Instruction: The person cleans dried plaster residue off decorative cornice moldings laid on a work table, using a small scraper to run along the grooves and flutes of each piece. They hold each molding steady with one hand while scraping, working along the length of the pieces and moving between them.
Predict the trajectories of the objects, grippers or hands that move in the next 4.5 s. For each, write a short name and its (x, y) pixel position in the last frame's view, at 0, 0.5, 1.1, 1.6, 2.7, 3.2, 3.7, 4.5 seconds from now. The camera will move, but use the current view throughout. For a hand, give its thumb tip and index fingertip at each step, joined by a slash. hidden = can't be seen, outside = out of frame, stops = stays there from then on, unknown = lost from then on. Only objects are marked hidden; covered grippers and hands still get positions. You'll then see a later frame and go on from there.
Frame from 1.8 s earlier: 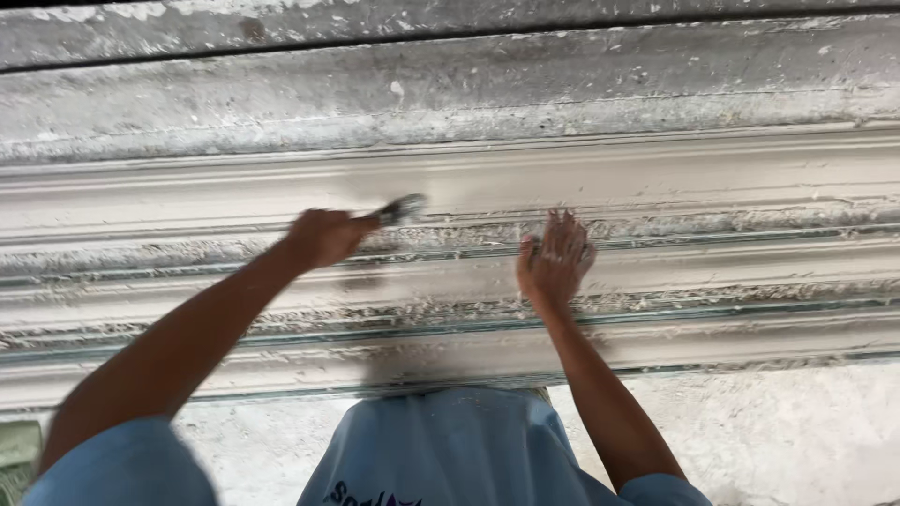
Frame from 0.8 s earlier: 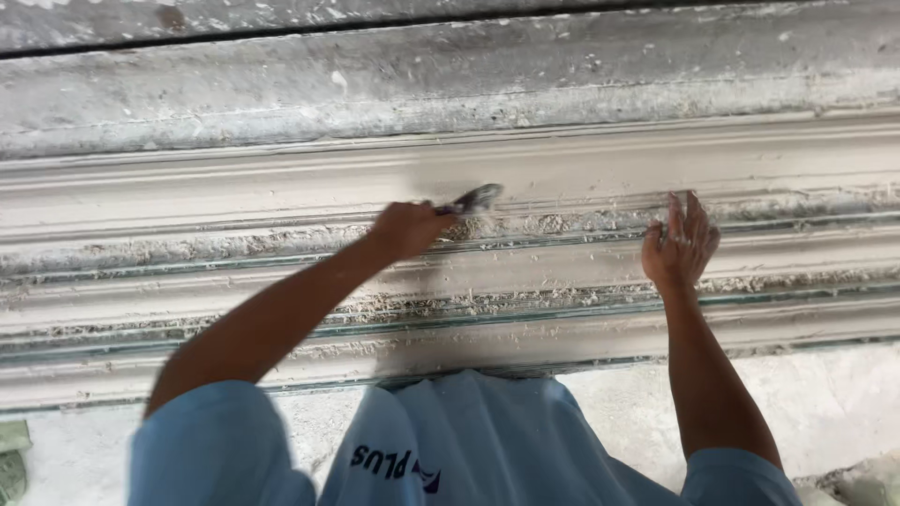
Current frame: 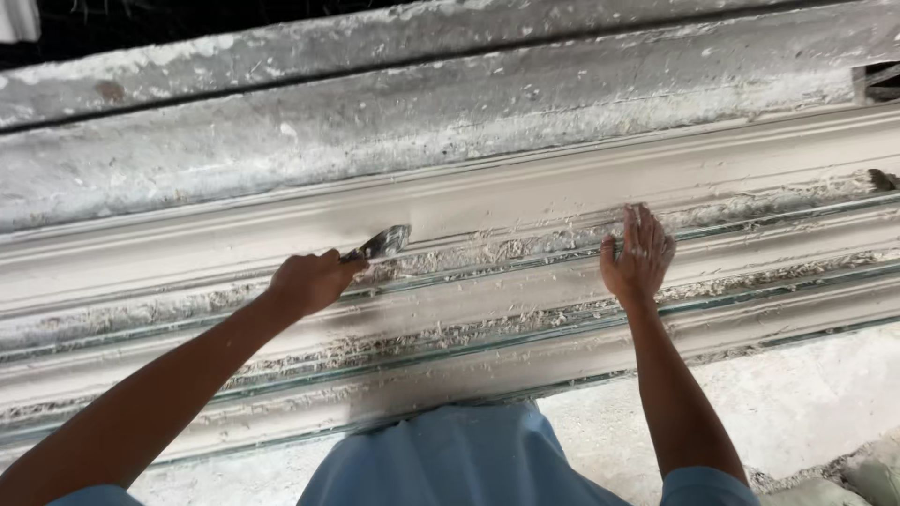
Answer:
small metal scraper: (378, 245) (433, 235) (557, 210) (548, 214) (534, 219) (573, 218) (646, 201) (679, 198)
left hand: (358, 272)/(376, 260) (410, 260)/(429, 250) (519, 240)/(534, 229) (523, 244)/(535, 234) (520, 244)/(534, 236) (555, 247)/(565, 239) (600, 236)/(615, 227) (643, 226)/(641, 225)
right hand: (609, 237)/(629, 203) (604, 237)/(628, 203) (590, 243)/(617, 207) (746, 210)/(773, 183) stops

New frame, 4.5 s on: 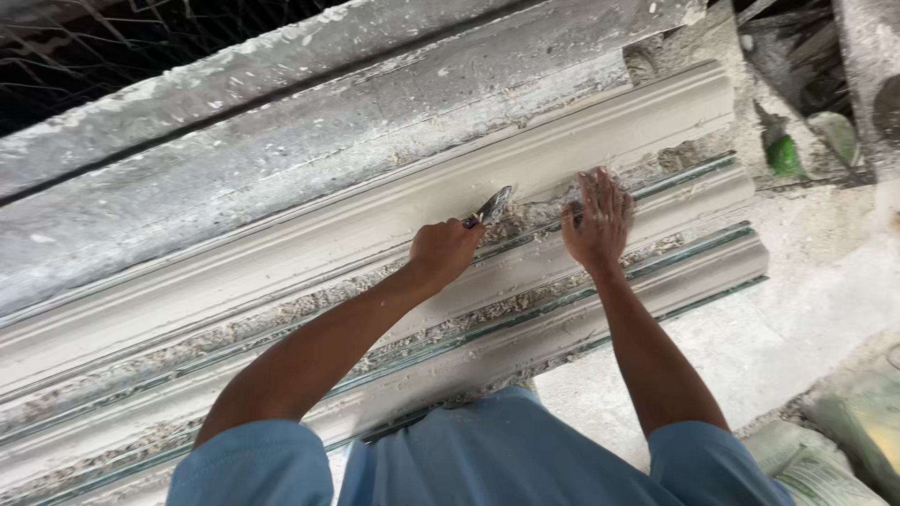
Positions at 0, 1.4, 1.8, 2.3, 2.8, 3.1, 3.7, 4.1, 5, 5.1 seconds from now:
small metal scraper: (488, 208) (504, 198) (519, 199) (506, 204) (579, 173) (567, 176) (580, 172) (608, 162) (657, 149) (664, 146)
left hand: (456, 244)/(459, 241) (474, 238)/(489, 224) (490, 233)/(505, 219) (511, 231)/(522, 217) (549, 216)/(560, 202) (544, 212)/(555, 201) (574, 203)/(586, 193) (605, 192)/(605, 190) (656, 181)/(659, 173) (653, 180)/(654, 175)
right hand: (567, 206)/(582, 172) (682, 149)/(708, 117) (681, 155)/(714, 122) (677, 153)/(714, 123) (672, 153)/(709, 122) (674, 150)/(714, 119) (677, 149)/(709, 119) (678, 151)/(713, 119) (681, 160)/(714, 116) (683, 161)/(714, 119)

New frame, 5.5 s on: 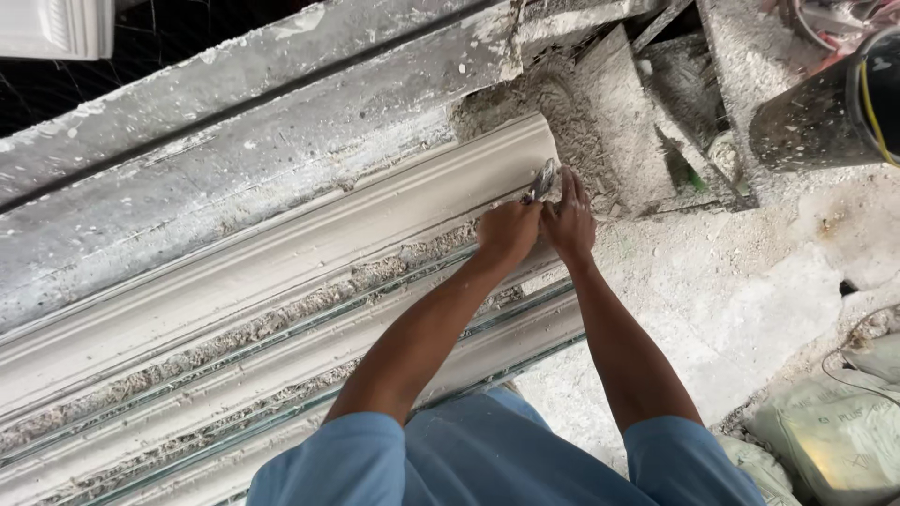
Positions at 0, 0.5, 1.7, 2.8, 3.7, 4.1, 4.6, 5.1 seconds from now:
small metal scraper: (540, 184) (533, 115) (200, 465) outside outside outside outside outside
left hand: (520, 220)/(519, 220) (511, 141)/(527, 111) (225, 482)/(203, 474) outside outside outside outside outside
right hand: (541, 199)/(567, 158) (560, 201)/(584, 164) (312, 308)/(319, 301) outside outside outside outside outside

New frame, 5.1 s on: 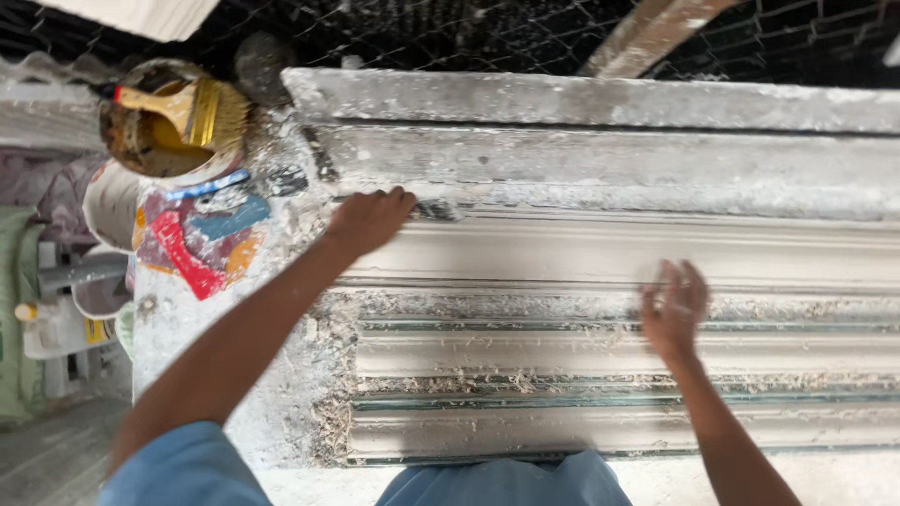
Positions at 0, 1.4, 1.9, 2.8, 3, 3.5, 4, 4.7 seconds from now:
small metal scraper: (426, 209) (599, 203) (650, 203) (789, 213) (793, 211) (861, 198) (822, 214) outside
left hand: (397, 211)/(402, 199) (565, 191)/(583, 189) (623, 193)/(633, 194) (758, 206)/(775, 202) (767, 204)/(783, 200) (844, 178)/(846, 185) (801, 214)/(811, 207) outside
right hand: (647, 283)/(666, 259) (711, 316)/(729, 291) (691, 310)/(715, 284) (846, 305)/(874, 287) (851, 308)/(882, 288) (834, 316)/(856, 289) outside outside

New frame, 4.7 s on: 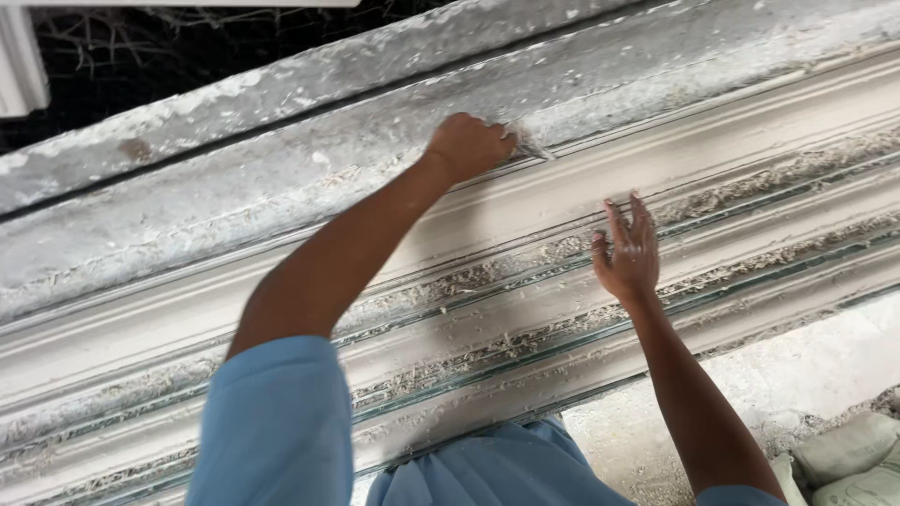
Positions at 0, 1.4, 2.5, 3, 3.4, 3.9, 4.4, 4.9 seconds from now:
small metal scraper: (527, 145) (708, 95) (699, 106) (737, 71) (732, 91) (839, 35) (764, 100) (753, 182)
wide plaster cornice molding: (457, 222) (457, 222) (584, 182) (611, 195) (614, 204) (621, 199) (603, 171) (612, 155)
left hand: (503, 150)/(513, 140) (676, 97)/(700, 83) (698, 126)/(691, 103) (720, 110)/(723, 81) (717, 108)/(741, 94) (814, 60)/(820, 39) (768, 116)/(747, 97) (717, 219)/(746, 192)
right hand: (598, 233)/(609, 201) (840, 149)/(853, 123) outside outside outside outside outside outside

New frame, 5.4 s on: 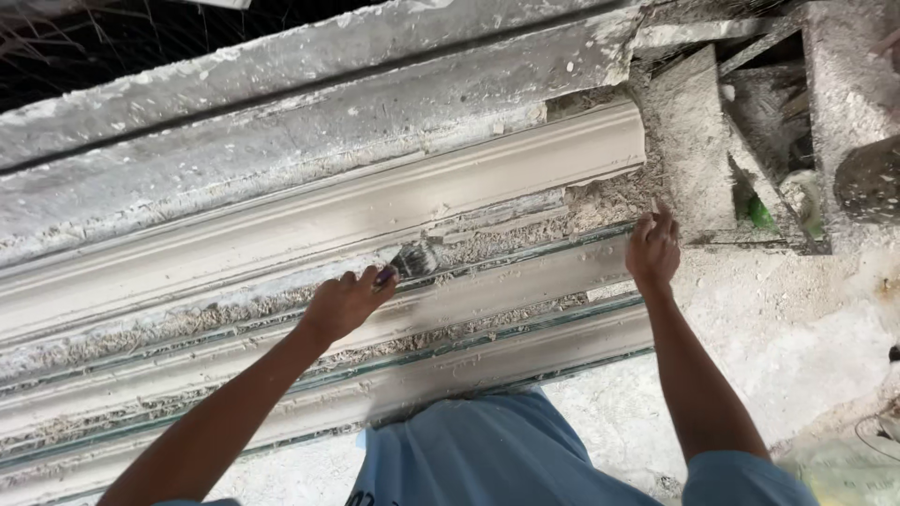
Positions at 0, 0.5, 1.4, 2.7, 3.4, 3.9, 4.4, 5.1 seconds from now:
small metal scraper: (401, 264) (446, 244) (461, 217) (275, 370) outside outside outside outside
left hand: (384, 287)/(407, 271) (418, 265)/(438, 251) (450, 241)/(457, 234) (291, 391)/(261, 380) outside outside outside outside
right hand: (645, 211)/(661, 198) (639, 208)/(650, 199) (635, 210)/(639, 203) (477, 242)/(508, 203) (77, 459)/(94, 441) outside outside outside

